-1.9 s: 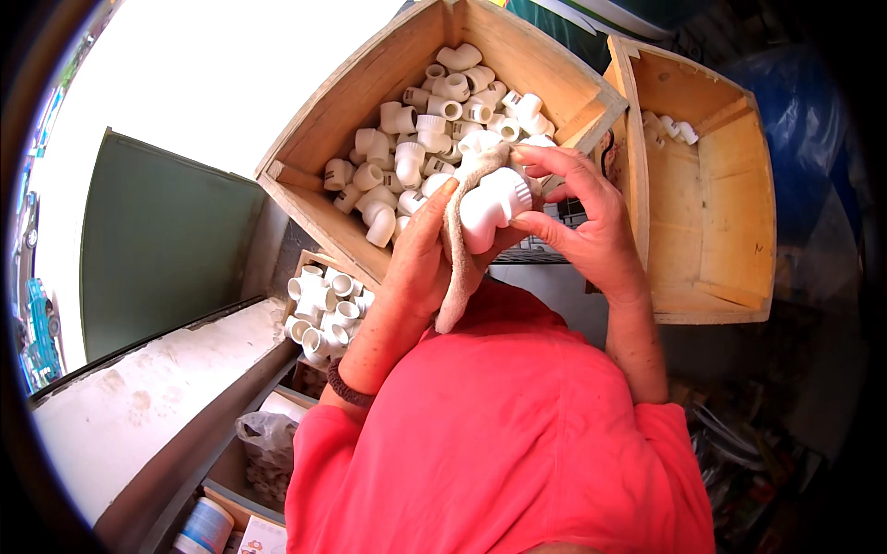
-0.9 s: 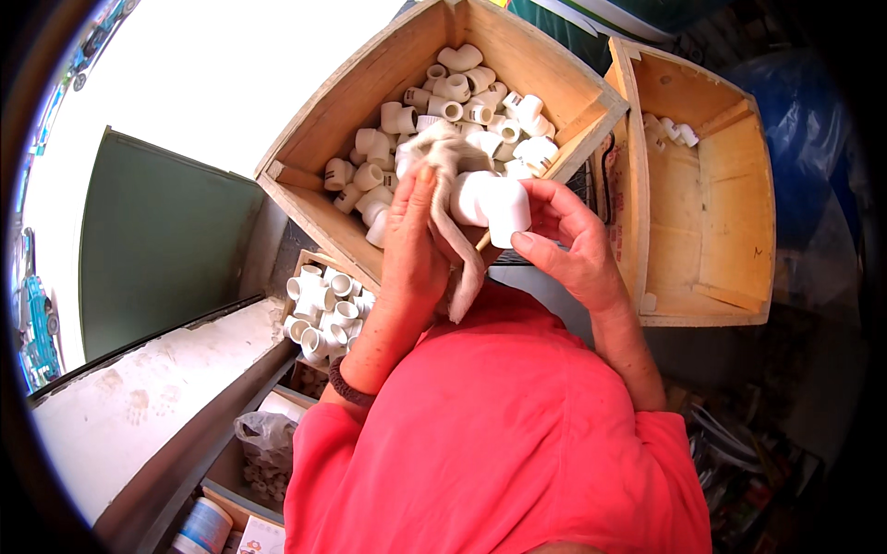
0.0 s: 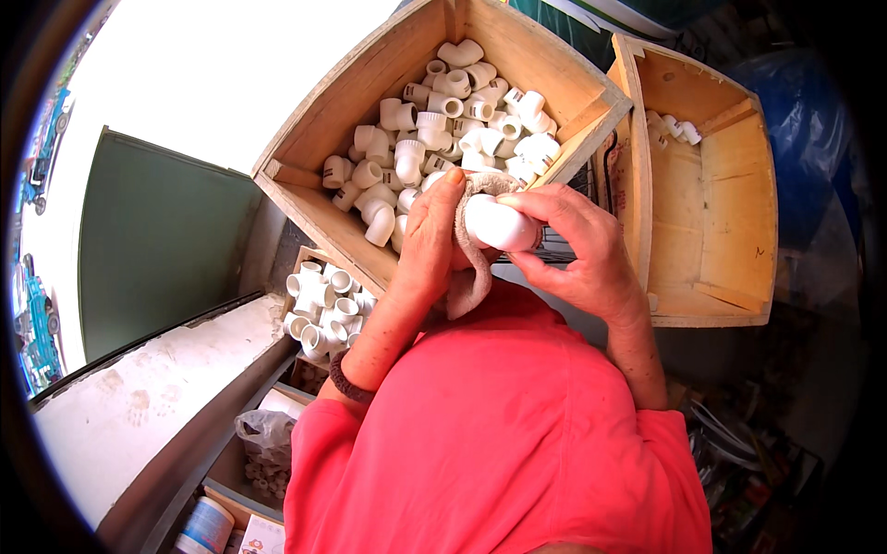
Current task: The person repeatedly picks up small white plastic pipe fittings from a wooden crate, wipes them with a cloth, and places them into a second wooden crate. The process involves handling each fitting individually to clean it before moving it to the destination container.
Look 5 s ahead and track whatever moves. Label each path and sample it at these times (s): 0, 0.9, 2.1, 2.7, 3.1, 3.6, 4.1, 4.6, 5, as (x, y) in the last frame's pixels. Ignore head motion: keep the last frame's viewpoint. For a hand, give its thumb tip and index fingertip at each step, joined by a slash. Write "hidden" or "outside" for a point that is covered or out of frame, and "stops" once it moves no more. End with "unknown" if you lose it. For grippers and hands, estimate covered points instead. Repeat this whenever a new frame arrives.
beige wiping cloth: (468, 244) (481, 276) (495, 216) (486, 213) (486, 213) (511, 214) (496, 226) (472, 243) (448, 256)
white plastic elbow fitting: (499, 223) (512, 194) (687, 163) (671, 141) stops
left hand: (450, 169)/(489, 180) (491, 198)/(501, 169) (496, 236)/(504, 200) (483, 227)/(487, 194) (481, 230)/(490, 195) (513, 232)/(528, 202) (519, 274)/(540, 252) (485, 285)/(510, 264) (433, 223)/(449, 204)
right hand: (522, 244)/(518, 197) (528, 229)/(541, 183) (681, 173)/(684, 162) (661, 152)/(668, 144) (664, 155)/(669, 142) (698, 141)/(700, 134) (481, 123)/(469, 111) (411, 183)/(403, 170) (425, 136)/(420, 120)

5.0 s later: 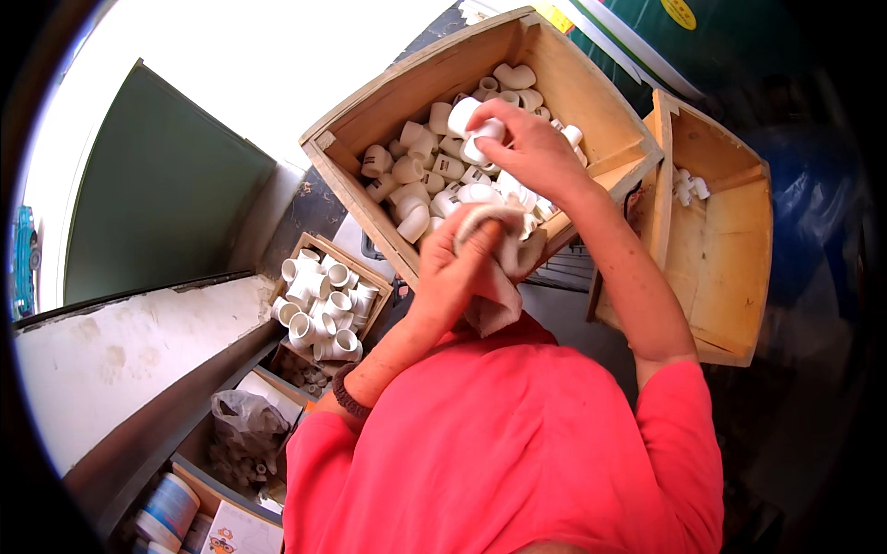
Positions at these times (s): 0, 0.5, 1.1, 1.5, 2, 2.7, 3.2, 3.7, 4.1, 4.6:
beige wiping cloth: (499, 260) (486, 168) (532, 219) (539, 215) (519, 228) (530, 261) (549, 202) (528, 252) (514, 241) (523, 255)
white plastic elbow fitting: (475, 129) (560, 224) (591, 281) (591, 270) (589, 231) (592, 226) (614, 246) (612, 266) (602, 239) (619, 233)
left hand: (493, 227)/(507, 212) (510, 228)/(520, 187) (529, 219)/(549, 208) (528, 207)/(551, 208) (499, 187)/(543, 201) (546, 238)/(539, 193) (546, 240)/(549, 212) (536, 216)/(550, 215) (515, 199)/(531, 194) (535, 202)/(551, 197)
right hand: (486, 146)/(483, 130) (537, 230)/(555, 195) (567, 274)/(576, 243) (564, 275)/(574, 230) (569, 252)/(584, 214) (573, 246)/(587, 215) (578, 255)/(599, 226) (571, 283)/(584, 243) (581, 268)/(592, 227) (586, 257)/(607, 222)

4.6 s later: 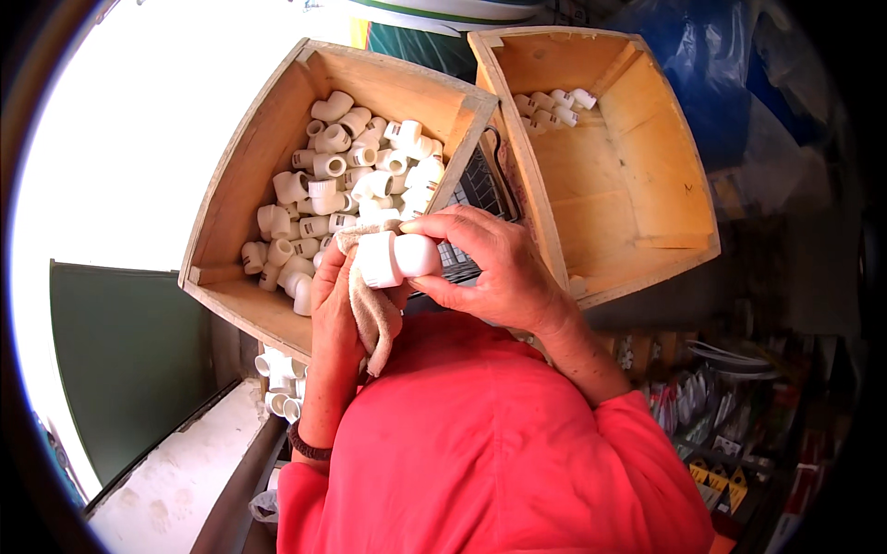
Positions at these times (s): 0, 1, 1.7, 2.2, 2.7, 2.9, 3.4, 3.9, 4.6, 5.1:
beige wiping cloth: (370, 298) (411, 288) (403, 283) (403, 280) (403, 280) (402, 280) (387, 277) (284, 324) (285, 334) (273, 320)
white plastic elbow fitting: (398, 258) (603, 144) (589, 116) stops
left hand: (354, 245)/(373, 226) (400, 265)/(401, 249) (385, 266)/(387, 251) (386, 268)/(387, 252) unknown
right hand: (429, 269)/(423, 228) (599, 149)/(608, 143) (581, 127)/(592, 122) (577, 125)/(588, 115) (580, 130)/(583, 127) (579, 130)/(584, 125) (594, 131)/(592, 130) (533, 62)/(526, 54) (325, 220)/(343, 190) (327, 203)/(342, 179)

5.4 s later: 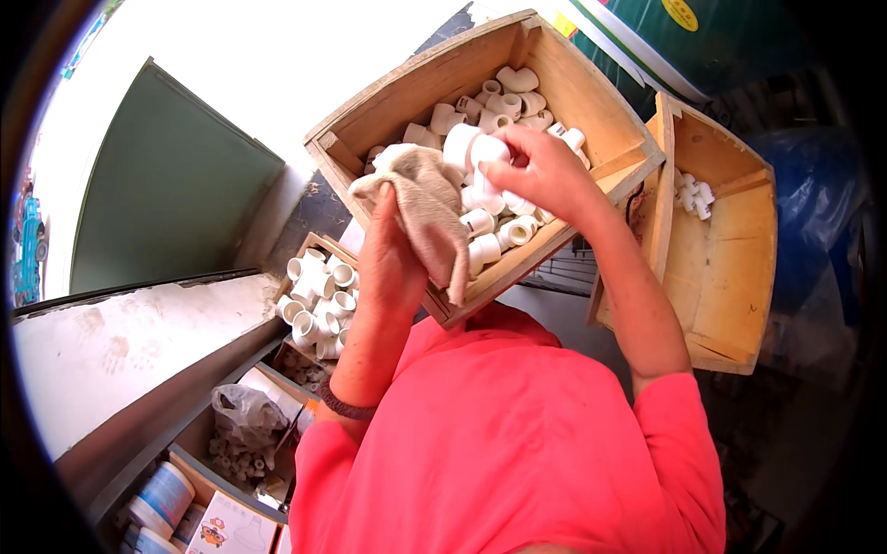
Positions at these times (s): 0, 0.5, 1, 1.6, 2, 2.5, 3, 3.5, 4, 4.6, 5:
beige wiping cloth: (423, 211) (474, 213) (508, 240) (504, 235) (532, 239) (503, 234) (503, 232) (520, 232) (516, 241) (524, 242) (544, 255)
white plastic elbow fitting: (475, 154) (498, 222) (541, 241) (535, 249) (556, 237) (535, 245) (535, 206) (555, 214) (545, 220) (527, 252) (668, 198)
left hand: (381, 189)/(416, 168) (457, 197)/(471, 184) (502, 206)/(527, 208) (503, 211)/(516, 215) (533, 222)/(548, 207) (503, 187)/(537, 197) (496, 181)/(537, 195) (526, 204)/(532, 181) (519, 208)/(535, 207) (524, 203)/(543, 221) (550, 219)/(553, 226)
right hand: (487, 172)/(494, 163) (509, 254)/(528, 215) (558, 263)/(569, 225) (557, 269)/(569, 229) (571, 252)/(582, 220) (565, 259)/(568, 220) (573, 232)/(589, 177) (575, 234)/(580, 184) (574, 251)/(588, 186) (599, 269)/(613, 236) (697, 233)/(716, 206)

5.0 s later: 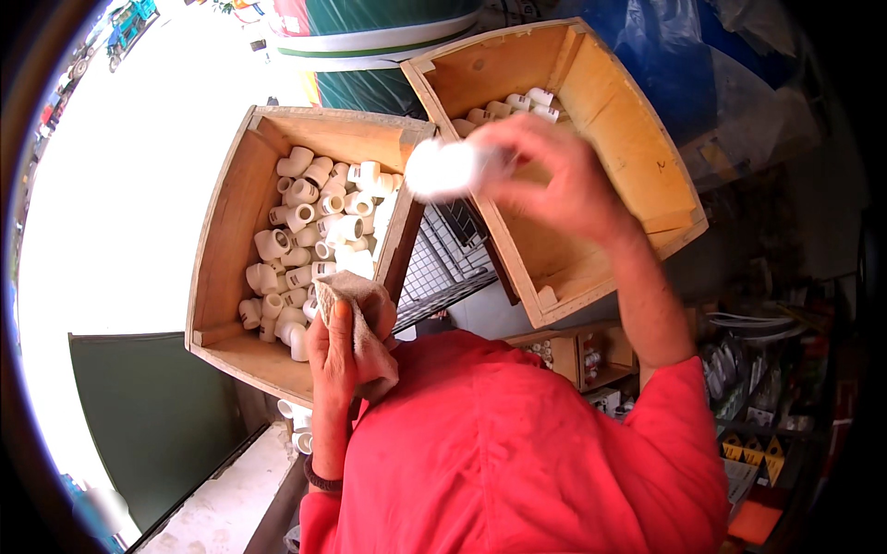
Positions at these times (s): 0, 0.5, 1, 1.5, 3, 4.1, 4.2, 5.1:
beige wiping cloth: (363, 325) (365, 325) (365, 325) (361, 322) (280, 348) (266, 383) (266, 383) (241, 391)
white plastic elbow fitting: (452, 169) (580, 115) (570, 128) (568, 115) (560, 112) stops
left hand: (336, 301)/(362, 290) (353, 304)/(364, 297) (350, 308)/(355, 297) (349, 309)/(351, 298) (226, 370)/(226, 339) (240, 417)/(239, 391) (241, 418)/(239, 393) (209, 426)/(200, 386)
right hand: (488, 187)/(485, 142) (574, 114)/(581, 120) (565, 132)/(571, 135) (570, 118)/(573, 123) (597, 78)/(590, 76) (274, 237)/(279, 220) (274, 238)/(282, 219) (277, 255)/(271, 220)

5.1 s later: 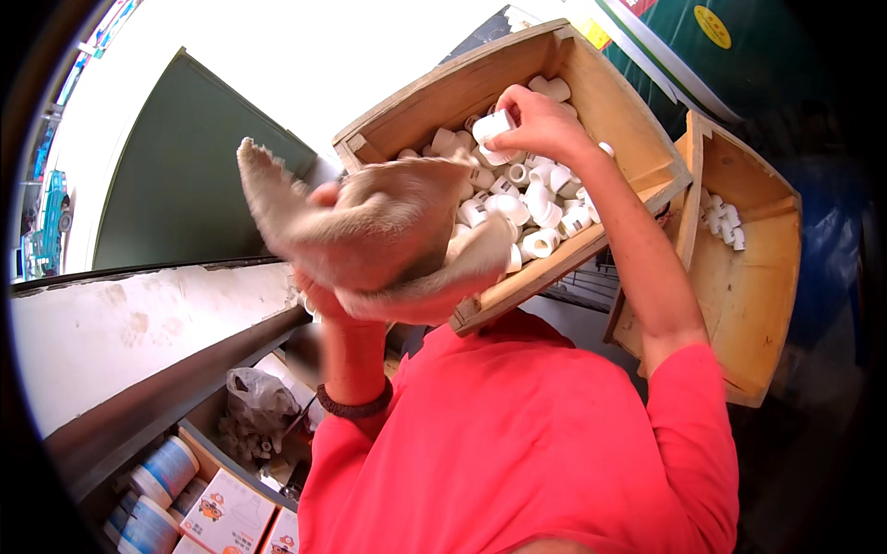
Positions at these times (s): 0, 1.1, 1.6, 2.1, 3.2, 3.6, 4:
beige wiping cloth: (381, 233) (527, 210) (523, 261) (534, 249) (520, 257) (522, 280) (536, 257)
white plastic elbow fitting: (495, 133) (614, 224) (604, 221) (571, 224) (550, 243) (569, 244) (570, 230)
left hand: (308, 237)/(334, 193) (452, 188)/(493, 183) (536, 222)/(559, 214) (514, 207)/(549, 199) (562, 272)/(565, 230) (558, 230)/(581, 233) (529, 209)/(546, 204)
right hand: (495, 146)/(507, 114) (623, 244)/(636, 192) (606, 238)/(627, 191) (569, 252)/(605, 206) (554, 275)/(581, 227) (573, 266)/(586, 208) (561, 264)/(590, 209)

